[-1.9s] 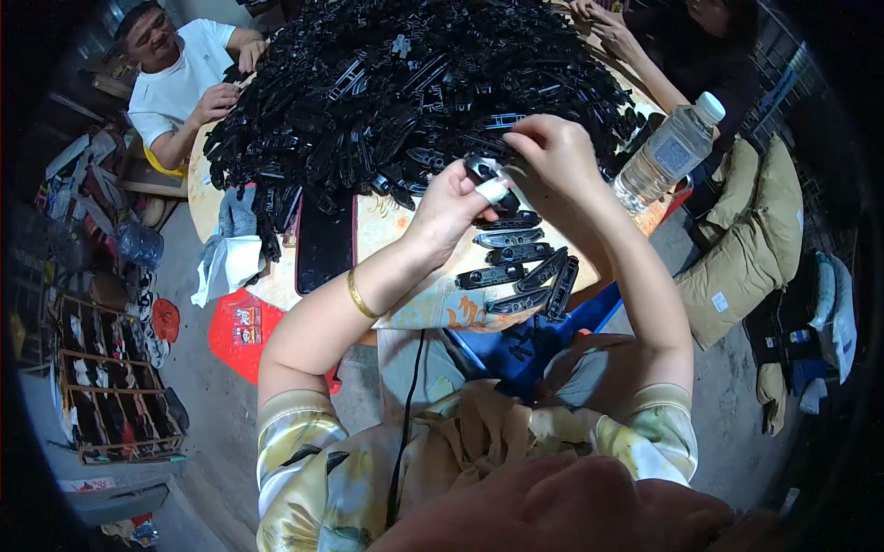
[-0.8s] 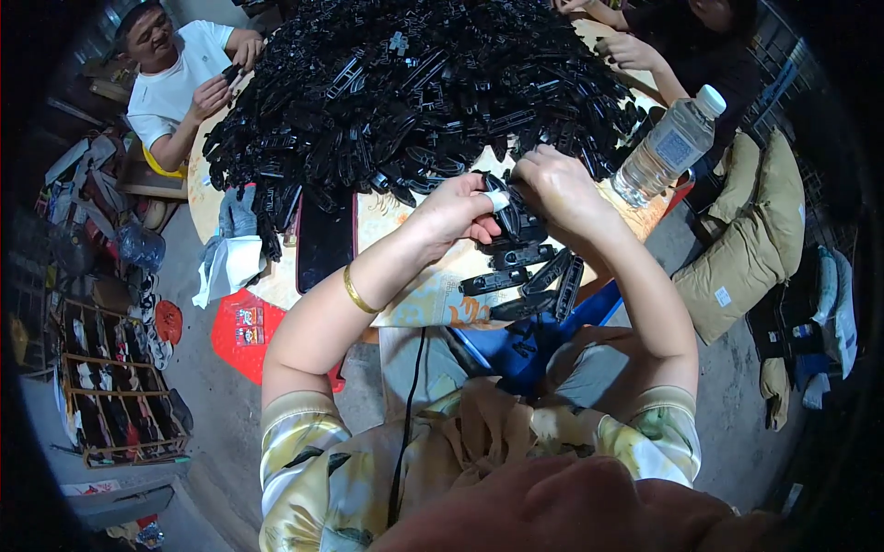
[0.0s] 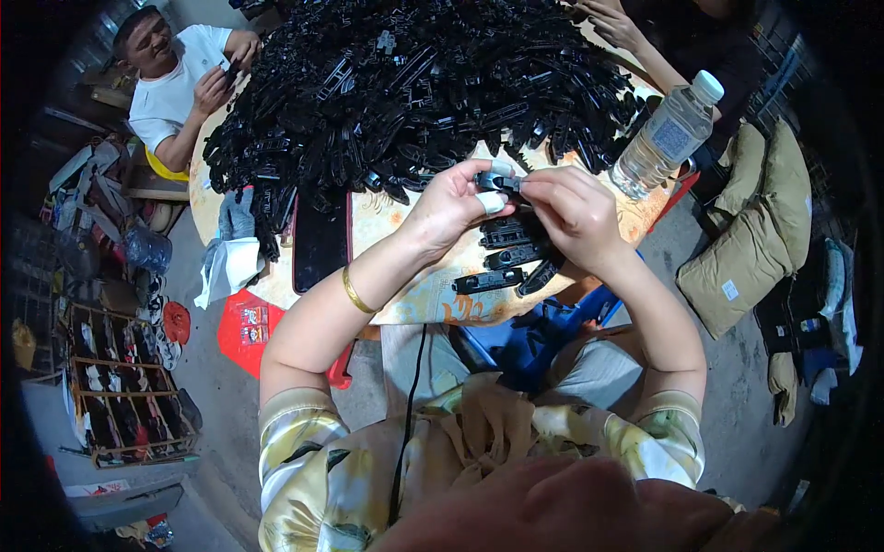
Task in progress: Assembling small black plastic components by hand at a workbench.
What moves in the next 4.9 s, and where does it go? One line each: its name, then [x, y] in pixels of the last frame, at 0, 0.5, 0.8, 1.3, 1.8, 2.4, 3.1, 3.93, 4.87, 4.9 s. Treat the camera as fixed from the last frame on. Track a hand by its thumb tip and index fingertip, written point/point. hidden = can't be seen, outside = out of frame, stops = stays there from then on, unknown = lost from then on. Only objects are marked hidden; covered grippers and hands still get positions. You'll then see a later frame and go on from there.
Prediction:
black oblong plastic shell: [500, 184] [502, 196] [498, 209] [506, 196] [527, 202] [516, 244] stops
black oblong plastic shell: hidden hidden hidden hidden hidden [492, 170] [496, 178] [497, 210] [508, 202] [509, 206]
left hand: [504, 197]/[509, 170] [497, 172]/[510, 165] [497, 183]/[513, 186] [508, 211]/[518, 196] [498, 203]/[504, 173] [487, 180]/[491, 160] [498, 192]/[501, 165] [498, 190]/[510, 195] [494, 216]/[505, 192] [493, 218]/[504, 194]
right hand: [534, 199]/[530, 187] [546, 191]/[543, 180] [535, 216]/[524, 202] [537, 217]/[530, 195] [538, 217]/[538, 194] [529, 172]/[532, 152] [523, 189]/[524, 178] [525, 214]/[524, 197] [531, 199]/[532, 176] [536, 184]/[537, 162]

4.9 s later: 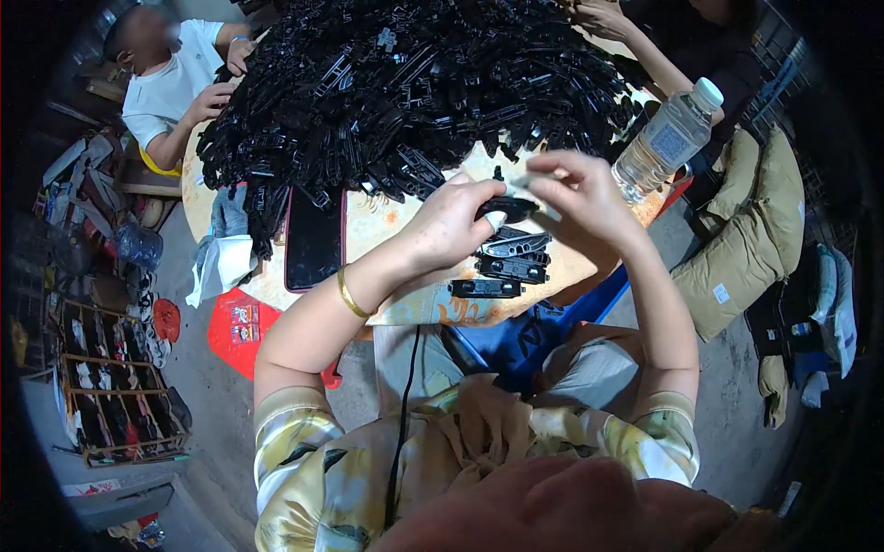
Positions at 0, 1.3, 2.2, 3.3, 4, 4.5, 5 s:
black oblong plastic shell: [507, 208] [500, 235] stops
black oblong plastic shell: hidden [461, 149] [495, 186] [509, 218] [496, 221] stops
black oblong plastic shell: hidden hidden hidden hidden [476, 168] [479, 174] [496, 180]
left hand: [489, 219]/[501, 195] [472, 160]/[467, 136] [504, 199]/[506, 170] [497, 216]/[502, 201] [460, 148]/[470, 142] [487, 167]/[480, 152] [496, 190]/[499, 162]
right hand: [533, 187]/[534, 165] [511, 181]/[511, 168] [531, 204]/[527, 192] [522, 152]/[505, 131] [536, 166]/[528, 144] [519, 161]/[519, 151] [529, 190]/[527, 180]

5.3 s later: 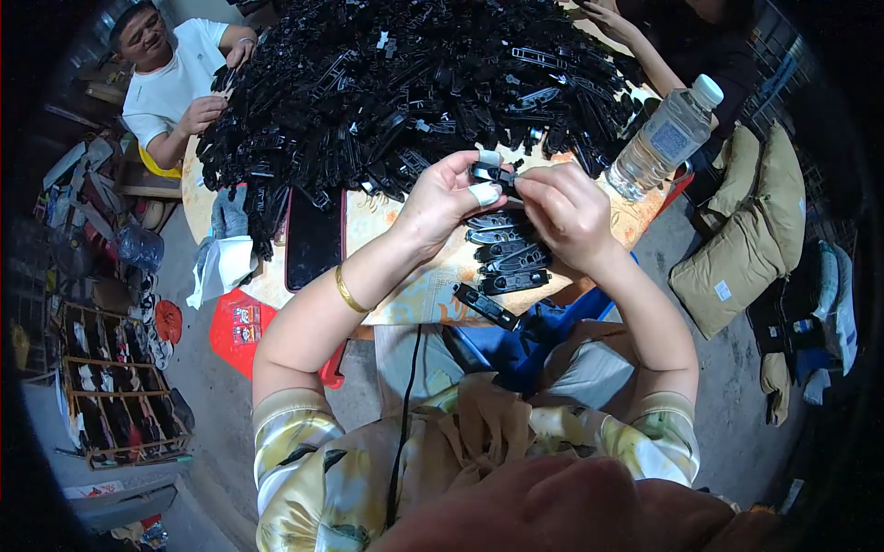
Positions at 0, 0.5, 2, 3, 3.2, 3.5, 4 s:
black oblong plastic shell: [495, 177] [492, 197] [517, 190] hidden hidden hidden hidden
left hand: [496, 187]/[498, 159] [484, 165]/[503, 163] [492, 199]/[497, 163] [499, 191]/[501, 165] [499, 190]/[500, 165] [495, 186]/[498, 161] [503, 203]/[501, 174]
right hand: [531, 193]/[526, 184] [528, 214]/[517, 198] [530, 205]/[531, 188] [526, 189]/[530, 178] [528, 195]/[527, 187] [533, 196]/[531, 184] [517, 207]/[521, 183]

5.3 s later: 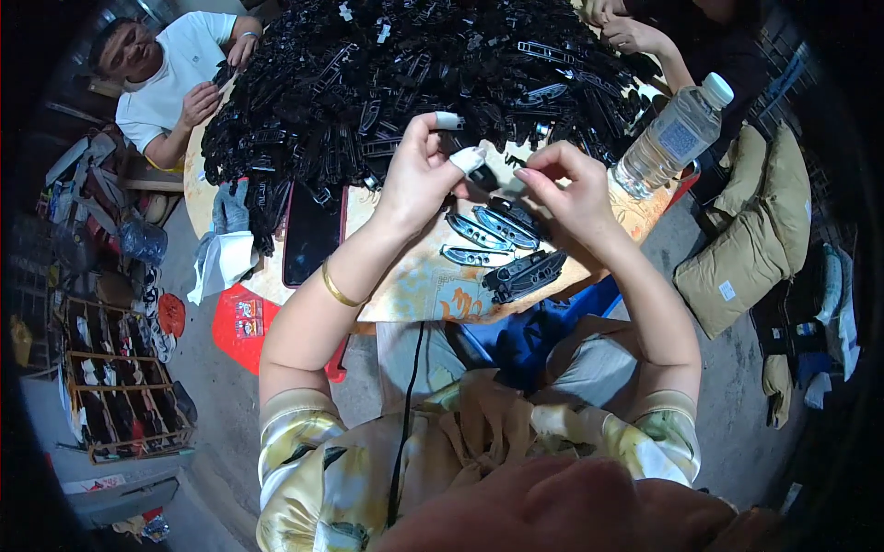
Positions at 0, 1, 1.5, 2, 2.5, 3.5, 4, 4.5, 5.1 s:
black oblong plastic shell: [467, 160] [492, 166] [490, 173] [487, 201] [509, 192] [471, 228] [413, 253] [415, 255] hidden
bunch of black plastic shells: [507, 250] [507, 250] [507, 250] [507, 250] [507, 250] [494, 281] [480, 275] [484, 279] [550, 302]
left hand: [475, 149]/[459, 129] [496, 175]/[503, 146] [484, 157]/[500, 143] [493, 177]/[503, 187] [500, 212]/[506, 182] [441, 251]/[460, 199] [393, 282]/[395, 243] [397, 280]/[399, 244] [462, 351]/[488, 319]
right hand: [517, 179]/[526, 171] [525, 190]/[527, 178] [544, 170]/[541, 157] [530, 214]/[512, 196] [520, 206]/[529, 175] [507, 309]/[480, 241] [495, 278]/[477, 234] [497, 273]/[481, 239] [571, 307]/[558, 276]

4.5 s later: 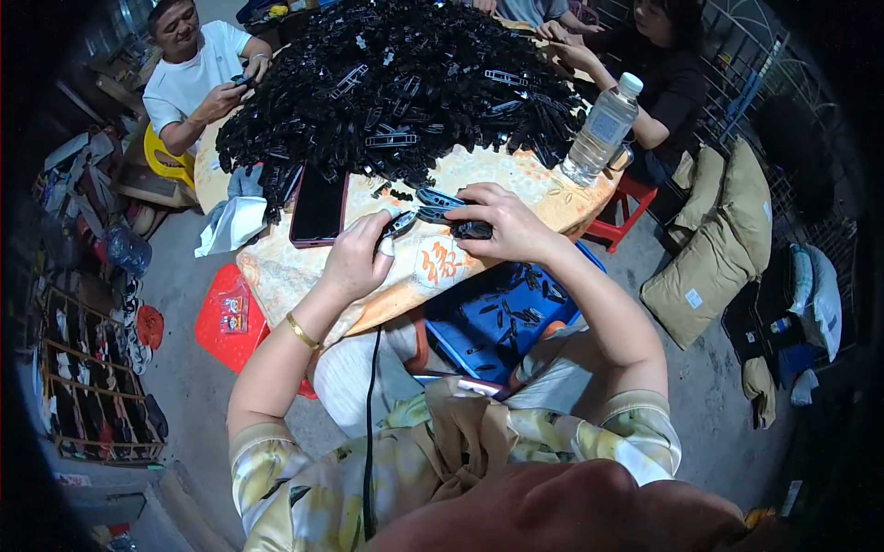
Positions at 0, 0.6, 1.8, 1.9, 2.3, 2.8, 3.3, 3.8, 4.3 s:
bunch of black plastic shells: [454, 214] [506, 234] hidden hidden hidden hidden hidden hidden hidden
left hand: [383, 246]/[387, 214] [438, 302]/[459, 271] [343, 337]/[353, 318] [331, 329]/[338, 311] [287, 343]/[294, 326] [348, 351]/[348, 342] [381, 196]/[389, 143] [413, 179]/[421, 138] [444, 176]/[454, 147]
right hand: [465, 243]/[452, 215] [530, 272]/[516, 241] [542, 262]/[546, 248] [535, 243]/[539, 223] [559, 267]/[555, 249] [582, 270]/[579, 256] [476, 242]/[465, 224] [438, 200]/[434, 189] [476, 197]/[482, 184]

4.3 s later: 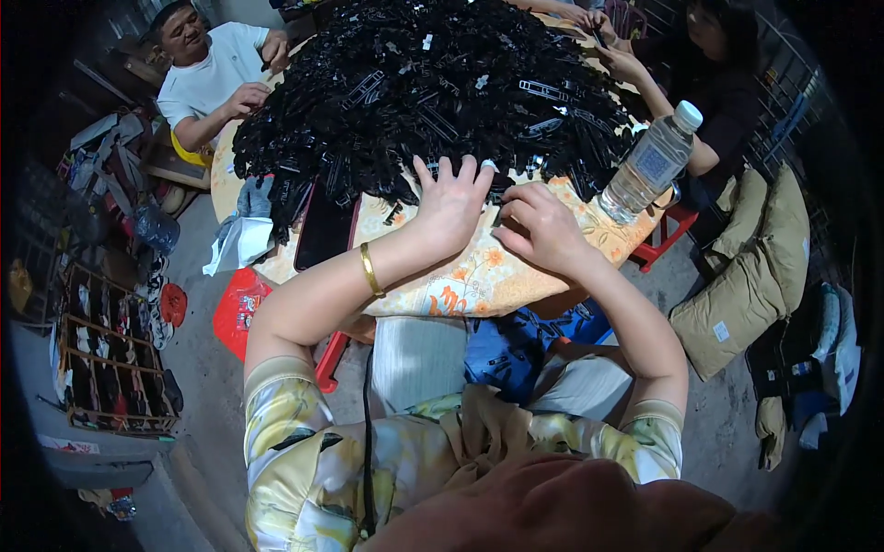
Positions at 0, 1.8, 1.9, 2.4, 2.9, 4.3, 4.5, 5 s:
black oblong plastic shell: hidden [490, 195] [492, 196] [498, 198] [495, 201] [507, 252] stops
left hand: [469, 201]/[483, 169] [487, 196]/[499, 205] [491, 198]/[502, 200] [499, 214]/[508, 196] [503, 214]/[511, 196] [478, 221]/[488, 192] [476, 220]/[484, 187] [502, 216]/[500, 185]
right hand: [502, 230]/[510, 216] [519, 213]/[522, 204] [517, 213]/[522, 203] [525, 217]/[527, 207] [524, 229]/[516, 215] [524, 223]/[536, 212] [515, 211]/[526, 202] [523, 211]/[528, 203]

